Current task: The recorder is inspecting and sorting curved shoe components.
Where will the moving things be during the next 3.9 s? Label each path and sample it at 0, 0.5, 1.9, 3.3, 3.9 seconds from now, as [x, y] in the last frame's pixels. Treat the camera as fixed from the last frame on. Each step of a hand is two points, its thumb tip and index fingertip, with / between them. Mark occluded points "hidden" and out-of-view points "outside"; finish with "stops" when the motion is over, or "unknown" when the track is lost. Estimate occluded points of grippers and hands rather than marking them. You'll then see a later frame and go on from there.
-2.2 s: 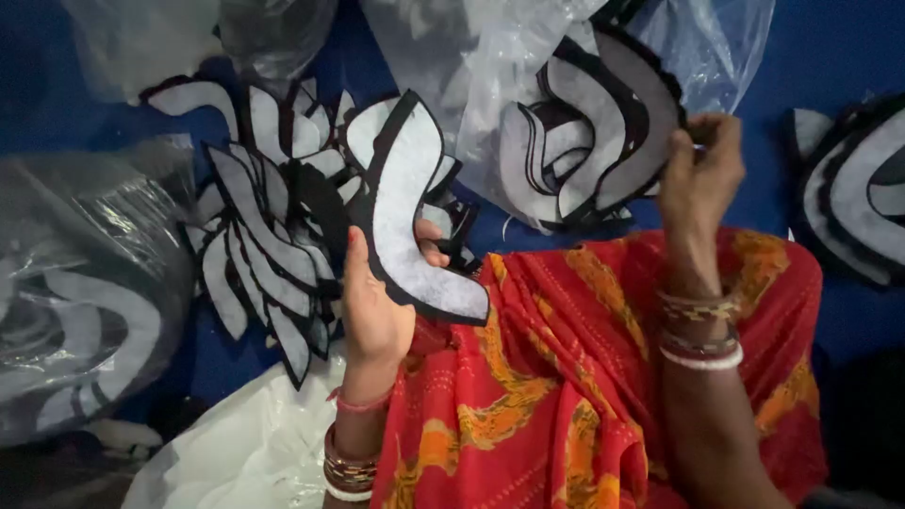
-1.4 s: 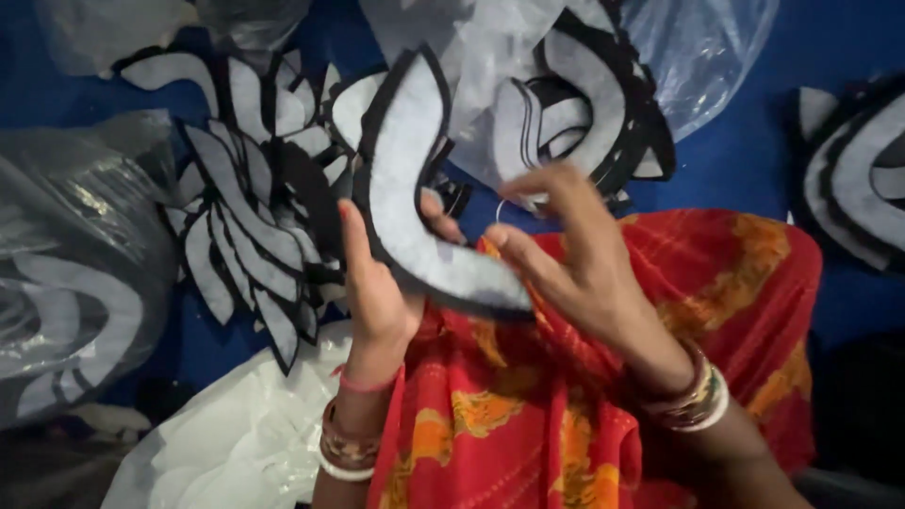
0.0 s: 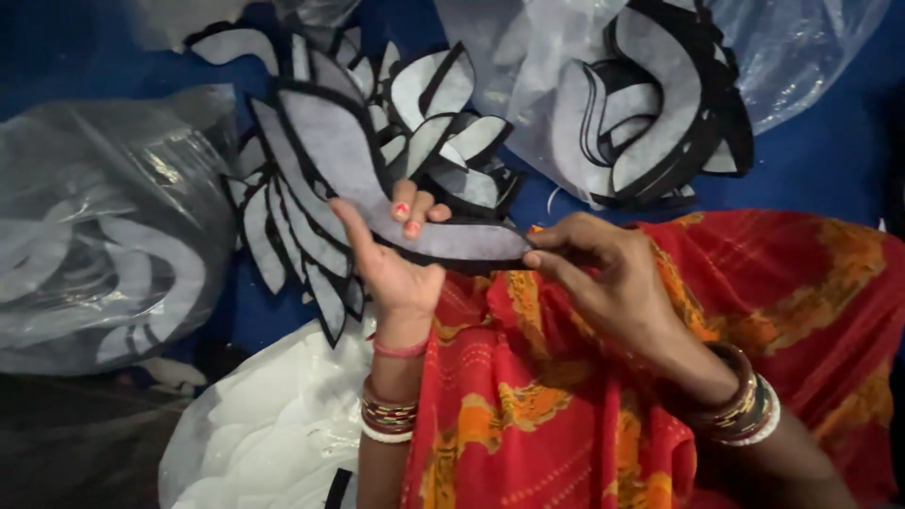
curved light grey shoe piece with black edge: [339, 85] hidden [415, 202] [465, 151] [589, 179]
curved grey shoe piece with black edge: [379, 212] [388, 212] [404, 208] [389, 168] [569, 174]
left hand: [332, 199]/[389, 204] [350, 187]/[394, 201] [379, 197]/[409, 179] [480, 163]/[381, 108] [583, 263]/[591, 214]
right hand: [532, 258]/[535, 242] [531, 247]/[530, 240] [528, 230]/[519, 228] [525, 249]/[521, 249] [609, 202]/[589, 182]

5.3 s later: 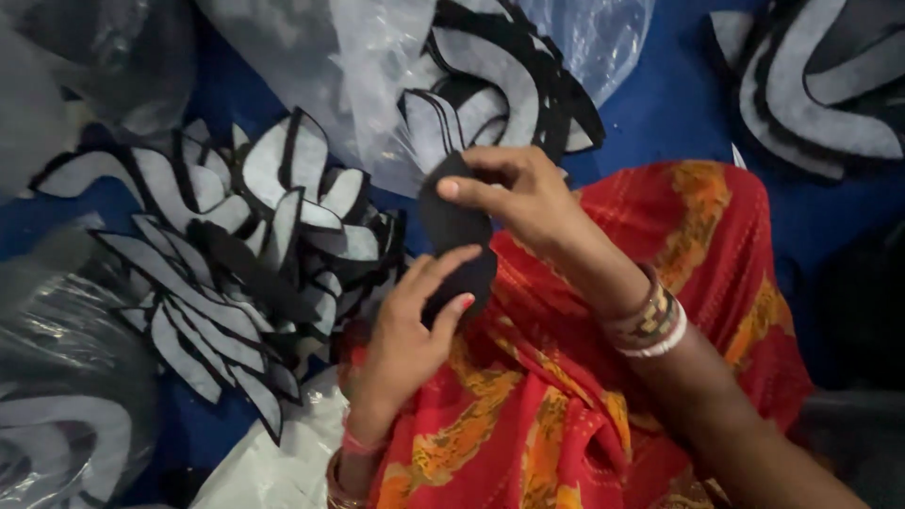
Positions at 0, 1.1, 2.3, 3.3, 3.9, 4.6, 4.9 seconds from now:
curved light grey shoe piece with black edge: [460, 233] [408, 244] [364, 228] [341, 272] [416, 314] [507, 196] [527, 180]
curved grey shoe piece with black edge: [457, 233] [408, 244] [364, 230] [342, 275] [417, 318] hidden hidden
left hand: [465, 295]/[473, 249] [436, 270]/[417, 214] [405, 261]/[353, 218] [285, 283]/[283, 263] [373, 283]/[345, 238] [576, 204]/[504, 74] [603, 197]/[523, 61]
right hand: [448, 186]/[444, 184] [421, 178]/[403, 178] [434, 260]/[429, 251] [438, 268]/[438, 260] [438, 249]/[433, 249] [473, 233]/[458, 240] [469, 233]/[448, 233]

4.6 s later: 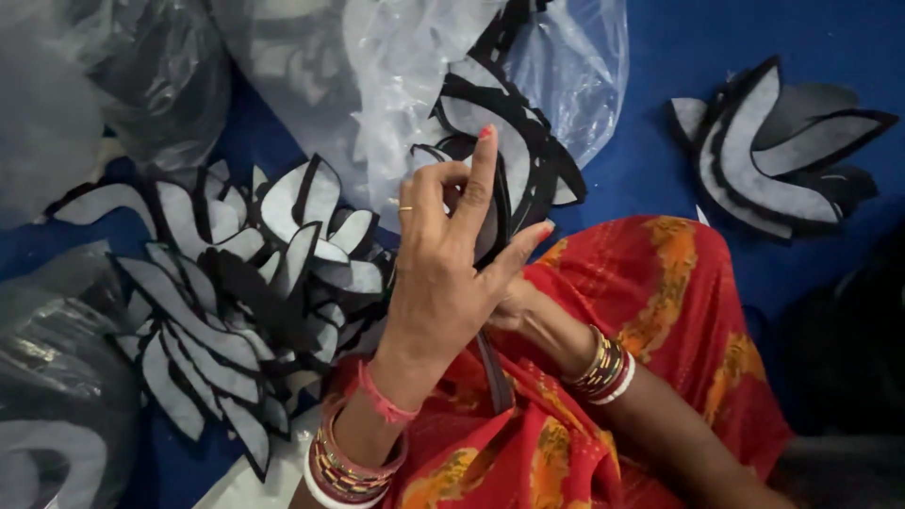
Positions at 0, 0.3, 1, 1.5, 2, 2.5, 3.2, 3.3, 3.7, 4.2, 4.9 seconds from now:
curved light grey shoe piece with black edge: [488, 233] [505, 220] [588, 216] [590, 206] [576, 204] [565, 215] [543, 215] [538, 217] [499, 209] [470, 206] [430, 313]
curved grey shoe piece with black edge: hidden hidden [584, 216] [586, 206] [572, 203] [562, 215] [541, 215] [536, 217] [496, 209] [467, 210] [432, 317]
left hand: [546, 233]/[490, 128] [568, 228]/[503, 120] [518, 283]/[489, 246] [537, 310]/[537, 283] [540, 321]/[536, 278] [540, 327]/[534, 284] [527, 321]/[528, 284] [524, 322]/[526, 285] [497, 315]/[489, 278] [475, 308]/[461, 275] [453, 288]/[434, 255]
right hand: [456, 272]/[441, 278] [453, 271]/[433, 271] [553, 206]/[548, 207] [558, 204]/[559, 204] [560, 199]/[553, 198] [559, 210]/[549, 206] [545, 214]/[528, 208] [545, 215]/[529, 209] [518, 200]/[498, 196] [485, 227]/[475, 234] [452, 330]/[446, 316]

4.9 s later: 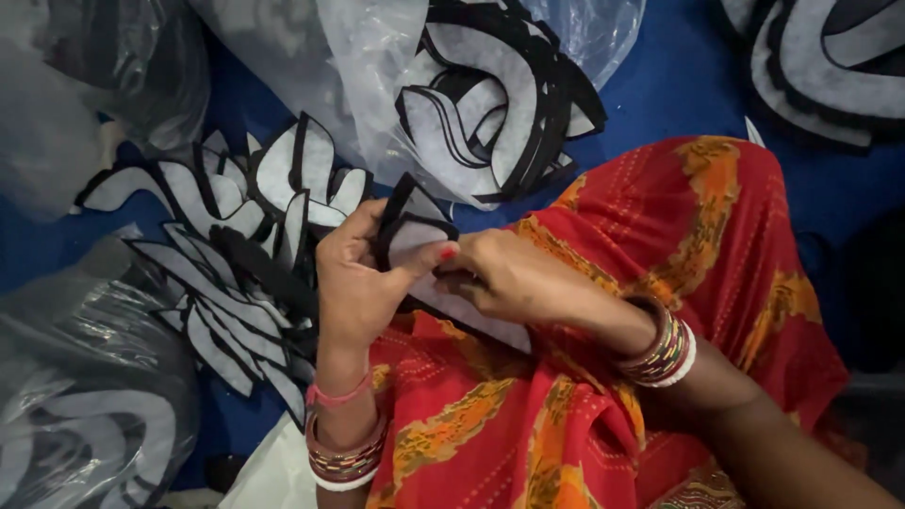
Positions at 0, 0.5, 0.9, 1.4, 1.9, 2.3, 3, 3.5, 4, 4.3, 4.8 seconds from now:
curved light grey shoe piece with black edge: [424, 276] [418, 280] [419, 283] [414, 301] [411, 308] [412, 307] [448, 263] [419, 170] [354, 176] [353, 261] [335, 258]
curved grey shoe piece with black edge: [427, 280] [423, 284] [423, 288] [422, 302] [422, 308] [423, 307] [466, 260] [414, 263] [202, 251] [227, 298] [227, 298]
left hand: [445, 248]/[421, 211] [433, 253]/[414, 237] [432, 253]/[413, 237] [422, 240]/[417, 223] [411, 232]/[417, 223] [410, 212]/[408, 218] [414, 164]/[425, 161] [384, 255]/[384, 245] [359, 238]/[374, 215] [315, 242]/[367, 236] [285, 240]/[355, 226]
right hand: [452, 291]/[447, 276] [447, 297]/[456, 286] [446, 302]/[459, 290] [449, 320]/[444, 309] [449, 331]/[447, 319] [446, 326]/[459, 312] [464, 276]/[443, 279] [415, 267]/[451, 266] [230, 283]/[228, 246] [457, 97]/[466, 59] [539, 61]/[543, 40]

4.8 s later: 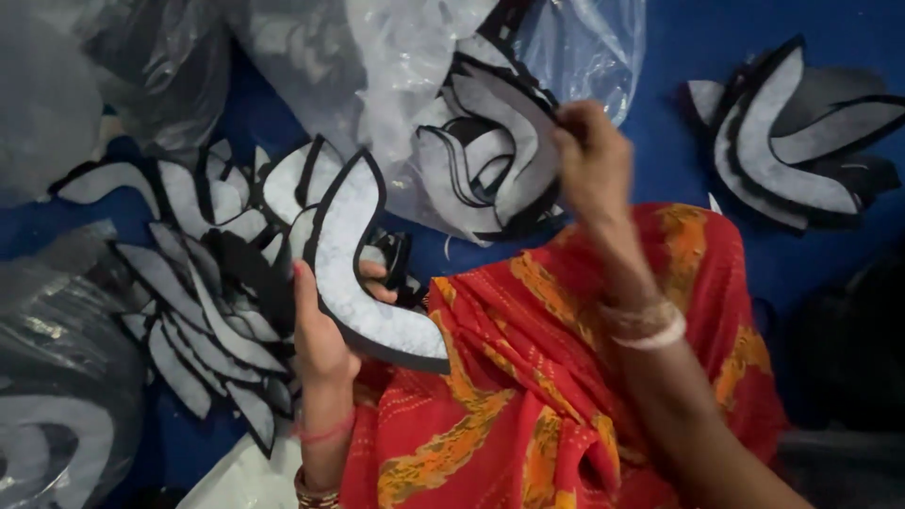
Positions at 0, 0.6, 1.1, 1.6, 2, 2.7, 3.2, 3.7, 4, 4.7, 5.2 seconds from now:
curved light grey shoe piece with black edge: [339, 290] [328, 284] [319, 278] [366, 242] [372, 245] [445, 264] [437, 242] hidden hidden hidden hidden
curved grey shoe piece with scalloped black edge: [534, 141] [391, 279] [421, 179] [338, 266] [342, 268] [398, 305] [394, 297] [353, 272] [328, 285] [287, 301] [283, 303]
left hand: [292, 267]/[363, 260] [330, 257]/[400, 237] [271, 266]/[319, 236] [295, 260]/[345, 225] [302, 257]/[353, 226] [353, 269]/[389, 289] [357, 277]/[382, 298] [330, 253]/[343, 237] [277, 278]/[321, 249] [229, 304]/[260, 265] [227, 306]/[259, 265]
right hand: [556, 133]/[562, 116] [442, 261]/[441, 237] [469, 236]/[467, 222] [430, 274]/[421, 266] [426, 277]/[416, 265] [479, 227]/[463, 220] [462, 229]/[469, 254] [428, 288]/[416, 247] [420, 316]/[412, 299] [425, 313]/[411, 273] [426, 307]/[409, 285]

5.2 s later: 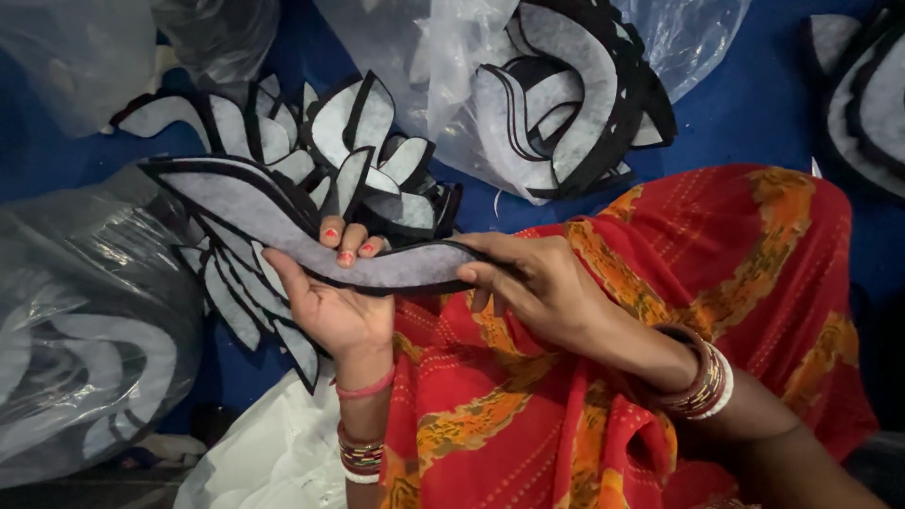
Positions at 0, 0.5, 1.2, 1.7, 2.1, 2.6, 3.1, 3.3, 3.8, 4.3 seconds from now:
curved light grey shoe piece with black edge: hidden [257, 170] [340, 231] [358, 225] [336, 236] hidden hidden hidden hidden hidden
curved grey shoe piece with scalloped black edge: [318, 257] [321, 256] hidden hidden hidden [334, 248] [361, 274] [359, 282] [357, 290] [371, 290]
left hand: [265, 255]/[296, 215] [267, 257]/[302, 222] [288, 233]/[338, 200] [301, 226]/[343, 185] [292, 230]/[322, 195] [280, 239]/[322, 206] [285, 242]/[290, 204] [285, 250]/[255, 211] [279, 246]/[252, 234] [296, 230]/[259, 198]
right hand: [465, 273]/[448, 247] [471, 263]/[455, 240] [482, 215]/[472, 202] [485, 209]/[473, 201] [481, 228]/[464, 203] [488, 229]/[474, 207] [503, 234]/[488, 215] [505, 241]/[486, 216] [503, 264]/[480, 235] [502, 237]/[487, 219]

